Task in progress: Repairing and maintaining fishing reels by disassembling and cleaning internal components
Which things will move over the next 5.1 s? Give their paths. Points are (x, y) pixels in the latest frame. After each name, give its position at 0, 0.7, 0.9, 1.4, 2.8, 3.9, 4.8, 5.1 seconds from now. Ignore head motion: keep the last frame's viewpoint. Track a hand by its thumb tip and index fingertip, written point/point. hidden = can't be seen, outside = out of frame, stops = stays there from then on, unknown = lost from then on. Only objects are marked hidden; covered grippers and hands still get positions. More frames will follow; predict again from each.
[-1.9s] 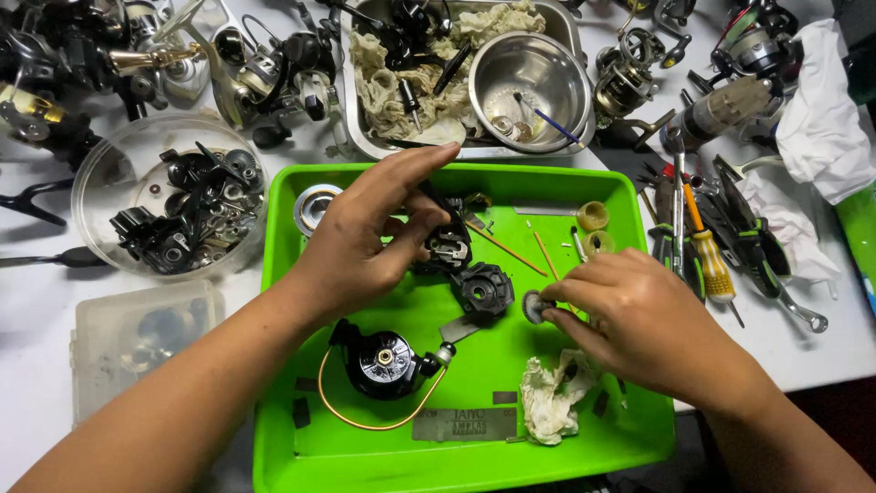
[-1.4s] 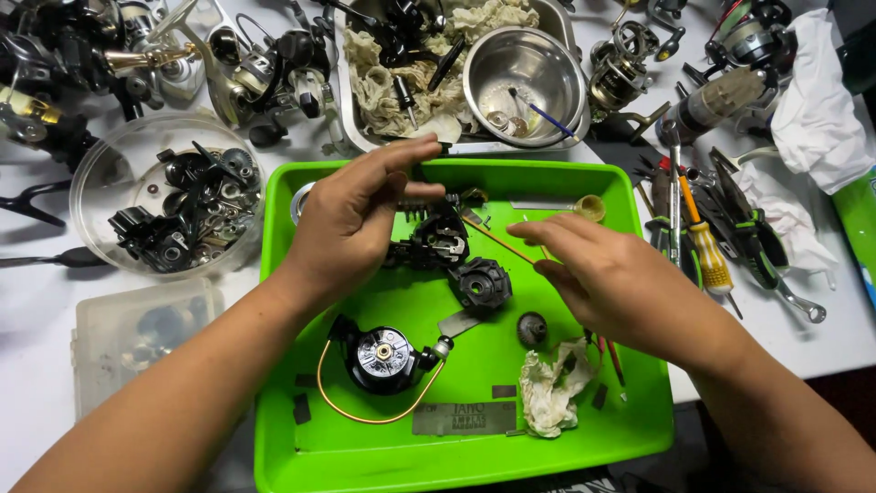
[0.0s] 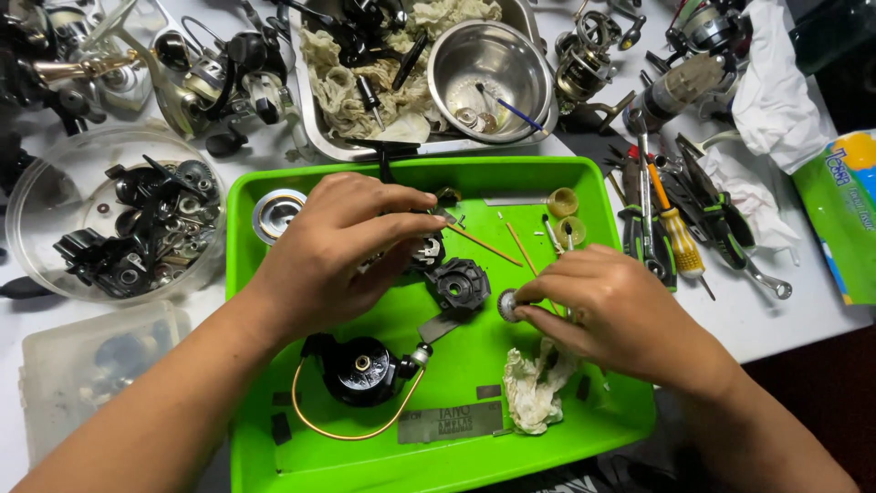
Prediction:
small round metal gear: (509, 305) (415, 202) (393, 160) (431, 58) (450, 63) (444, 62) (449, 74) (446, 74)
small blue-handled brush: (511, 108) (511, 108) (511, 108) (511, 108) (572, 43) (539, 95) (524, 48) (526, 57)
left hand: (421, 244)/(439, 227) (420, 238)/(426, 175) (407, 195)/(404, 130) (433, 97)/(441, 27) (457, 58)/(455, 47) (455, 62)/(450, 50) (458, 74)/(447, 64) (458, 76)/(444, 67)
right hand: (516, 316)/(520, 302) (436, 221)/(445, 182) (512, 110)/(524, 69) (534, 93)/(542, 86) (588, 38)/(581, 45) (524, 100)/(530, 86) (513, 43)/(504, 46) (509, 56)/(502, 55)

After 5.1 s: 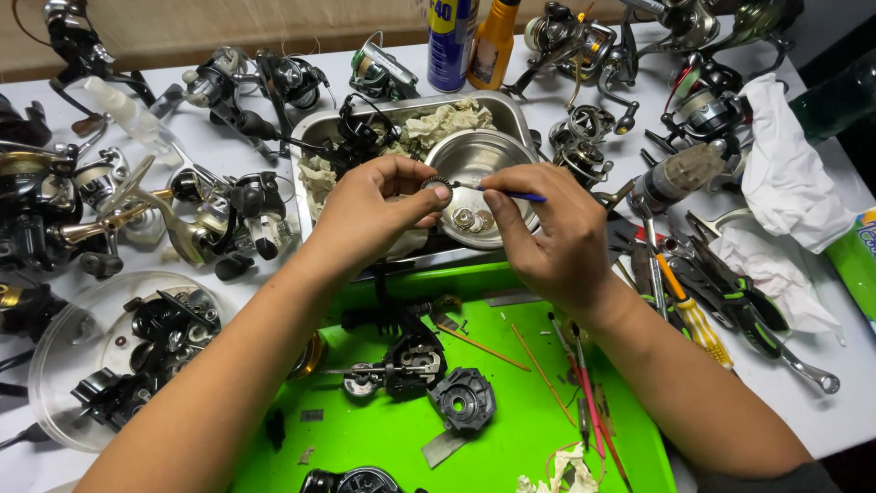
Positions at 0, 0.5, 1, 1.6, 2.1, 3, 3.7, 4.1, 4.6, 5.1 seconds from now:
small blue-handled brush: (506, 193) (495, 206) (496, 204) (495, 204) (495, 208) (493, 205) (491, 204) (493, 205) (496, 203) (511, 207)
right hand: (490, 189)/(483, 189) (472, 205)/(472, 202) (471, 201)/(474, 201) (480, 201)/(476, 197) (479, 203)/(472, 199) (474, 201)/(472, 196) (474, 201)/(472, 198) (473, 200)/(471, 199) (478, 200)/(475, 197) (490, 203)/(482, 196)

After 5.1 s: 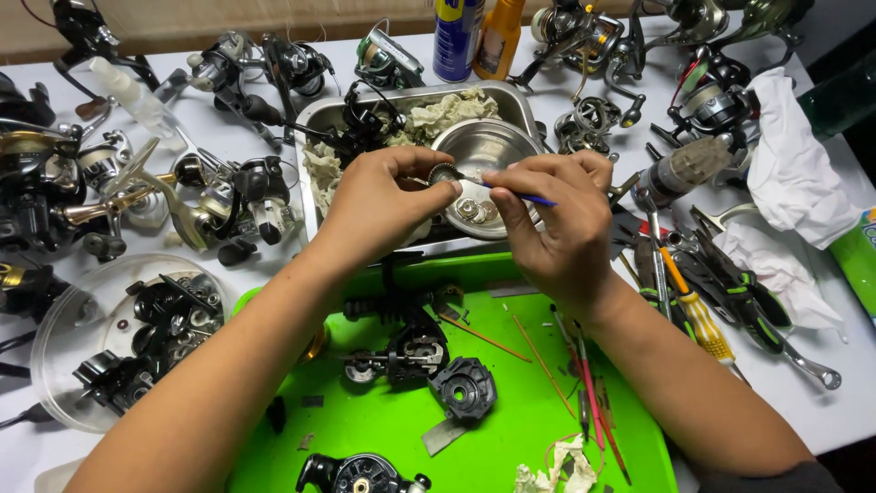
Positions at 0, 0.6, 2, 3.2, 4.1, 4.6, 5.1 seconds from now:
right hand: (496, 188)/(488, 182) (484, 182)/(480, 167) (526, 184)/(525, 141) (492, 190)/(485, 190) (492, 189)/(486, 191) (495, 190)/(489, 195) (503, 191)/(497, 193)

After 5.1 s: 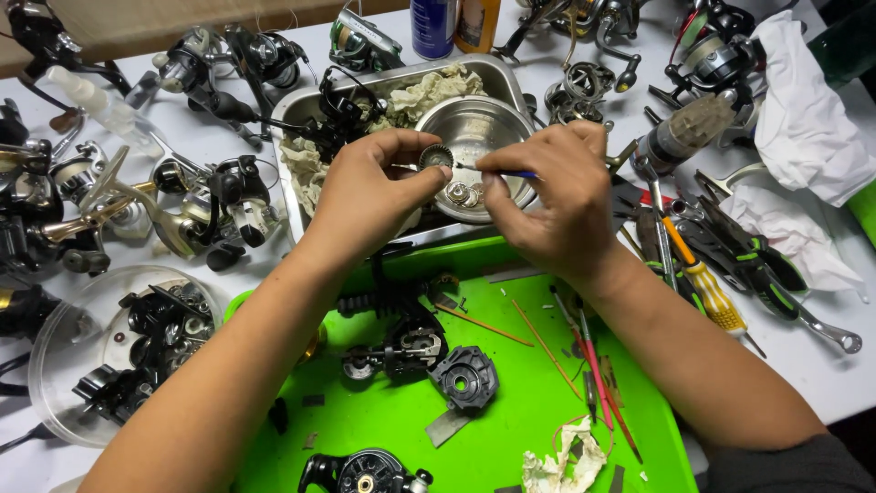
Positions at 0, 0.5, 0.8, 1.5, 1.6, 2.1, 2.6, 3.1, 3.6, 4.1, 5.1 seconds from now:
right hand: (489, 171)/(482, 175) (489, 173)/(481, 177) (487, 173)/(479, 176) (479, 174)/(473, 179) (490, 170)/(487, 175) (486, 173)/(482, 176) (484, 168)/(477, 173) (476, 184)/(467, 187) (472, 170)/(476, 169) (485, 153)/(490, 155) (484, 169)/(480, 172)

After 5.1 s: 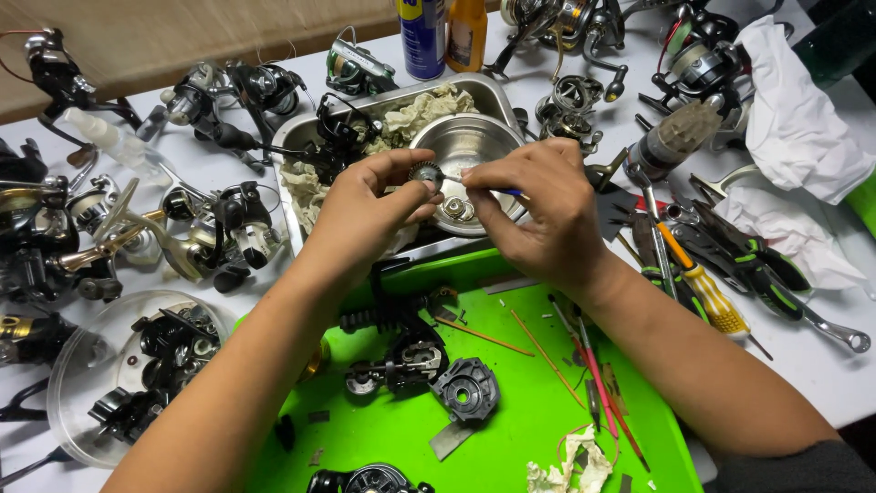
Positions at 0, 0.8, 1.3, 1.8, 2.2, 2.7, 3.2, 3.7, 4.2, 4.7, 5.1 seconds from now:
left hand: (433, 186)/(434, 155) (434, 189)/(430, 164) (430, 191)/(431, 156) (435, 190)/(431, 163) (435, 189)/(431, 164) (442, 193)/(437, 167) (437, 191)/(424, 165) (438, 187)/(430, 163) (438, 184)/(429, 159) (440, 191)/(428, 162) (451, 196)/(440, 171)
right hand: (473, 185)/(468, 188) (465, 187)/(460, 191) (469, 184)/(469, 185) (456, 198)/(454, 203) (464, 188)/(459, 190) (465, 185)/(455, 196) (462, 188)/(455, 195) (466, 190)/(459, 197) (468, 190)/(461, 188) (472, 186)/(463, 186) (465, 191)/(451, 196)

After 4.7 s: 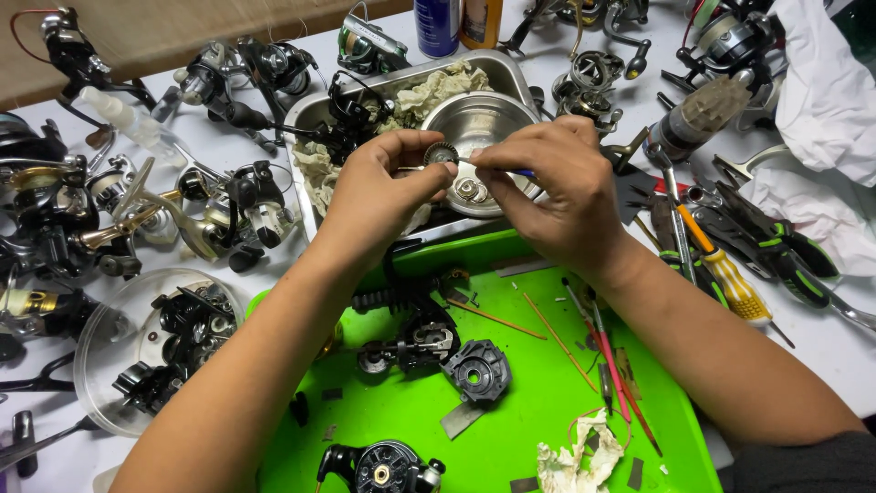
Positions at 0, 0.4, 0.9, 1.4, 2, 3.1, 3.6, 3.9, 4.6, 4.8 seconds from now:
right hand: (485, 166)/(476, 165) (478, 171)/(463, 175) (479, 174)/(473, 176) (475, 177)/(469, 187) (488, 166)/(483, 174) (486, 172)/(482, 174) (489, 162)/(483, 166) (486, 170)/(477, 173) (486, 169)/(481, 179) (481, 175)/(475, 182)

